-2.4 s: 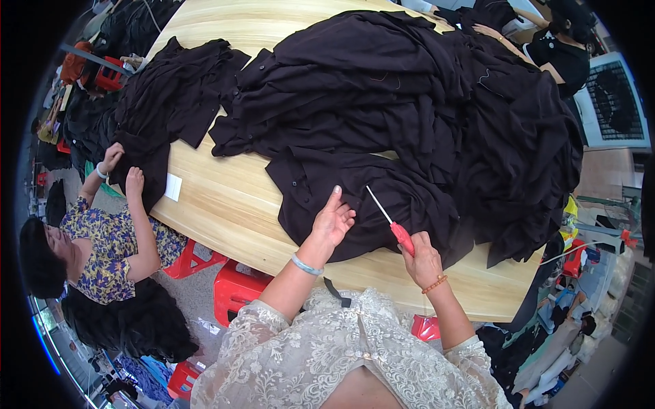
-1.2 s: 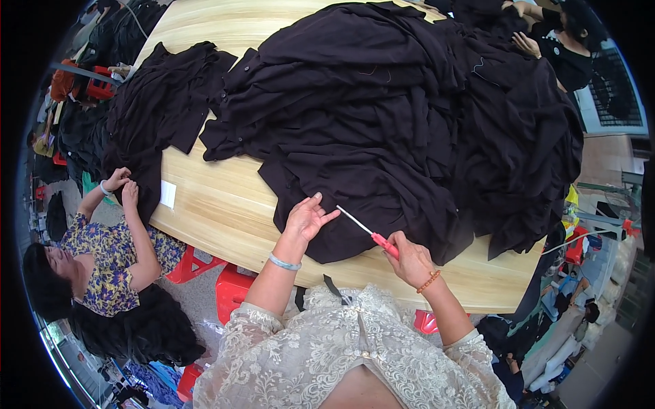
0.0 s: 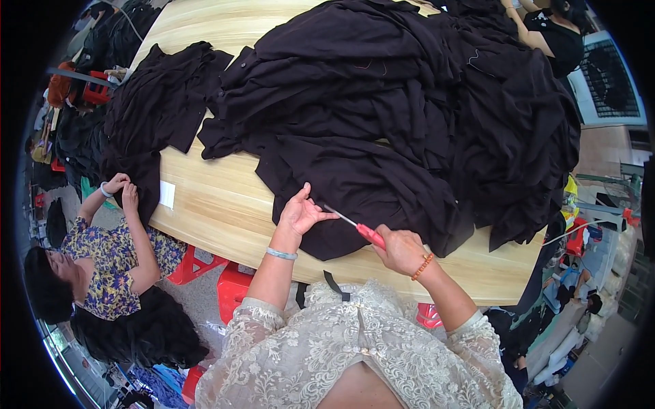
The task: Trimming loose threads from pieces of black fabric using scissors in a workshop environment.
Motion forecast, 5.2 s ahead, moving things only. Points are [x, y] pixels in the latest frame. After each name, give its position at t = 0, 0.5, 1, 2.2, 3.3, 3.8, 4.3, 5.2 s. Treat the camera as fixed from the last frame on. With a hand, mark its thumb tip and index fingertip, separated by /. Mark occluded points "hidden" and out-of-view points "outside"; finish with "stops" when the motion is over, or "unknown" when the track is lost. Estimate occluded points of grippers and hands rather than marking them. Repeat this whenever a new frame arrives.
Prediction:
red air blow gun with metal nozzle: [366, 232] [372, 228] [370, 244] [371, 252] [369, 258] [354, 259] [349, 263] [423, 175]
black buttoned garment: [363, 194] [363, 194] [363, 194] [356, 204] [352, 197] [352, 200] [355, 205] [328, 136]
left hand: [309, 181]/[322, 183] [303, 183]/[308, 188] [311, 199]/[308, 203] [306, 240]/[297, 227] [272, 231]/[276, 222] [281, 242]/[284, 237] [288, 243]/[281, 240] [154, 135]/[158, 117]
right hand: [374, 247]/[382, 237] [378, 242]/[384, 232] [377, 258]/[384, 249] [383, 262]/[383, 252] [381, 270]/[382, 260] [367, 267]/[366, 257] [359, 275]/[364, 265] [411, 182]/[418, 188]

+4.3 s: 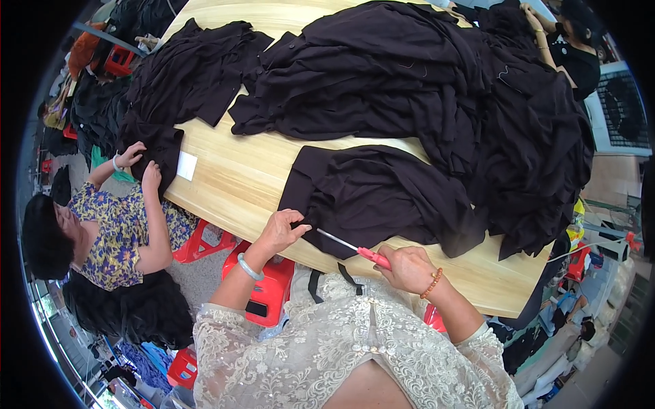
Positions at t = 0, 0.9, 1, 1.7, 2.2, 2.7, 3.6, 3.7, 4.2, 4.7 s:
red air blow gun with metal nozzle: [368, 255] [448, 178] [463, 167] [441, 209] [491, 261] [551, 238] [496, 215] [486, 226] [404, 276] [444, 342]
black buttoned garment: [379, 199] [365, 128] [373, 111] [388, 89] [388, 89] hidden hidden hidden hidden hidden
pile of black garments: [532, 151] [532, 151] [532, 151] [532, 151] [532, 151] [532, 151] [508, 164] [503, 170] [466, 211] [448, 221]
left hand: [308, 229]/[302, 226] [206, 89]/[213, 72] [198, 69]/[204, 54] [376, 86]/[388, 30] [317, 76]/[341, 35] [416, 71]/[411, 45] [515, 116]/[506, 97] [514, 126]/[508, 106] [461, 163]/[471, 147] [449, 178]/[453, 148]
right hand: [377, 268]/[383, 258] [436, 183]/[442, 190] [454, 169]/[460, 177] [443, 218]/[447, 208] [483, 257]/[477, 267] [545, 237]/[537, 244] [484, 214]/[483, 221] [470, 225]/[470, 230] [385, 267]/[380, 274] [433, 335]/[432, 330]

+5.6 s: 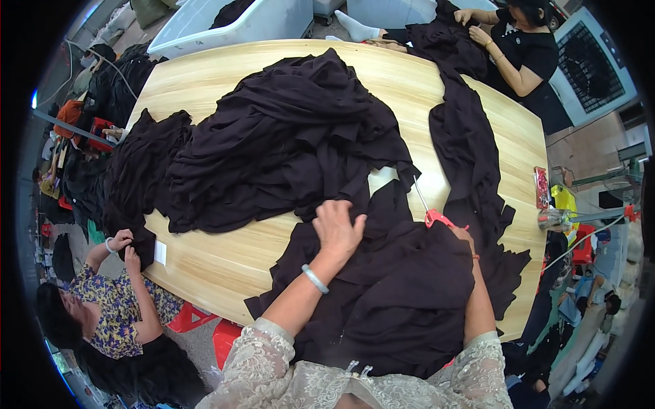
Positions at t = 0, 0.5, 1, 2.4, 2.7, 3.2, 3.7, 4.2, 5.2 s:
red air blow gun with metal nozzle: [434, 217] [431, 225] [432, 225] [434, 219] [446, 221] [459, 219] [410, 219] [366, 201] [514, 191]
pile of black garments: [389, 297] [385, 301] [381, 305] [376, 300] [374, 305] [376, 304] [360, 291] [319, 273] [361, 294]
left hand: [361, 218]/[346, 203] [358, 162]/[360, 164] [392, 245]/[390, 202] [356, 187]/[344, 176] [389, 198]/[390, 188] [442, 206]/[436, 180] [359, 236]/[365, 222] [314, 195]/[320, 203] [429, 258]/[440, 193]
right hand: [439, 233]/[444, 235] [433, 242]/[438, 244] [433, 243]/[441, 245] [436, 239]/[441, 241] [444, 239]/[449, 242] [453, 233]/[459, 241] [417, 236]/[413, 235] [372, 219]/[371, 220] [487, 218]/[490, 222]

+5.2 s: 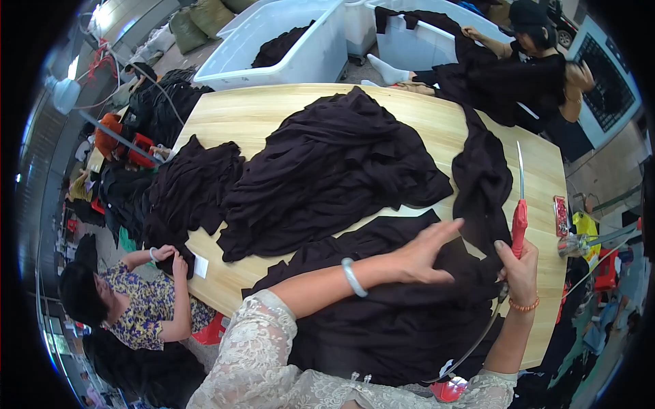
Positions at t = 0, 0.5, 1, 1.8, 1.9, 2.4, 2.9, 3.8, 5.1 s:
red air blow gun with metal nozzle: [520, 217] [457, 223] [441, 216] [486, 267] [452, 270] [424, 264] [492, 263] [495, 320] [372, 375]
pile of black garments: [384, 312] [384, 312] [384, 312] [384, 312] [374, 316] [349, 324] [322, 329] stops
black buttoned garment: [483, 184] [395, 233] [312, 280] [397, 291] [389, 298] [363, 307] [380, 309] [361, 317] [361, 317]
left hand: [446, 282]/[455, 223] [395, 262]/[408, 235] [209, 324]/[189, 283] [361, 286]/[351, 247] [373, 267]/[369, 248] [329, 262]/[325, 252] [317, 299]/[336, 286] [274, 333]/[295, 318] [314, 297]/[316, 307]
right hand: [496, 243]/[499, 247] [450, 258]/[463, 237] [433, 265]/[431, 238] [459, 289]/[471, 274] [440, 288]/[449, 279] [410, 285]/[422, 275] [468, 284]/[476, 273] [483, 336]/[496, 328] [375, 393]/[383, 383]

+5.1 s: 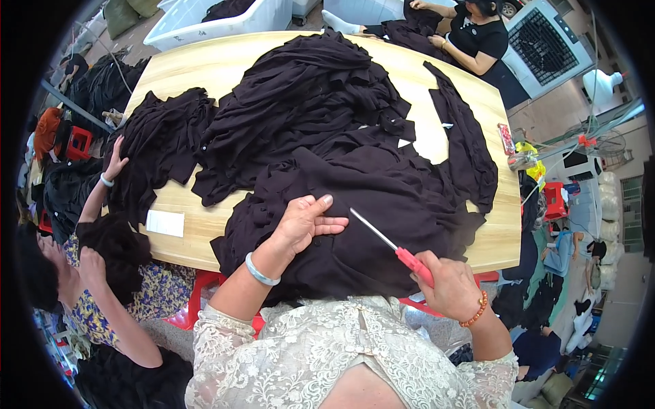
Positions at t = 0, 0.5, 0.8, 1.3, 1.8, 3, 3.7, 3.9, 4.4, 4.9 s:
red air blow gun with metal nozzle: [407, 259] [407, 273] [407, 278] [399, 290] [387, 282] [384, 294] [449, 95] [429, 94] [393, 196] [433, 259]
black buttoned garment: [374, 215] [361, 218] [358, 218] [359, 215] [353, 215] [359, 216] [312, 49] [313, 58] [291, 85] [291, 85]
left hand: [328, 194]/[329, 206] [312, 265]/[301, 246] [319, 261]/[314, 254] [316, 262]/[317, 255] [288, 271]/[281, 264] [283, 260]/[292, 249] [156, 23]/[155, 10] [202, 95]/[193, 81] [281, 202]/[270, 198] [293, 289]/[284, 293]
right hand: [416, 277]/[420, 263] [424, 285]/[411, 266] [427, 290]/[412, 272] [419, 300]/[413, 286] [403, 290]/[394, 274] [400, 305]/[395, 288] [459, 109]/[451, 81] [434, 114]/[438, 104] [395, 225]/[399, 203] [440, 273]/[438, 265]

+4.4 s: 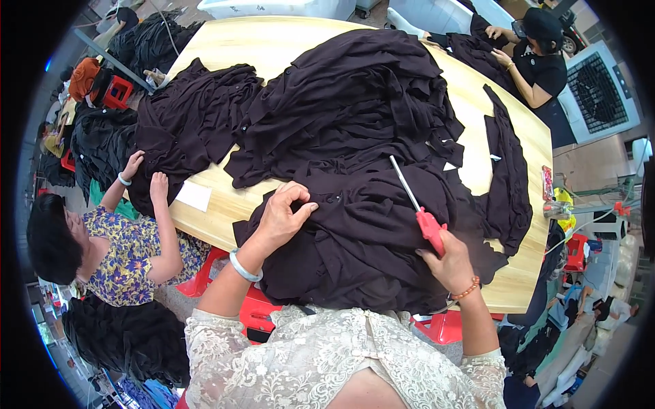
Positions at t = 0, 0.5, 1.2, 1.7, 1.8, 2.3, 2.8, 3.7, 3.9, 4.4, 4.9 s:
red air blow gun with metal nozzle: [427, 224] [448, 293] [505, 191] [526, 266] [538, 265] [455, 209] [451, 256] [422, 263] [439, 264] [435, 262] [409, 244]
black buttoned garment: [370, 233] [381, 234] [399, 233] [437, 249] [451, 254] [379, 231] [403, 228] stops
left hand: [315, 206]/[304, 199] [308, 293]/[298, 295] [377, 312]/[386, 305] [436, 255]/[459, 250] [436, 252]/[449, 250] [276, 194]/[274, 184] [358, 246]/[369, 235] [313, 188]/[316, 176] [323, 212]/[340, 207] [361, 184]/[364, 184] [342, 192]/[340, 187]
right hand: [421, 253]/[430, 234] [450, 309]/[450, 300] [498, 221]/[497, 209] [508, 287]/[511, 273] [518, 282]/[521, 267] [447, 237]/[459, 225] [433, 280]/[449, 263] [423, 280]/[428, 269] [440, 277]/[449, 271] [437, 273]/[446, 263] [418, 264]/[425, 253]

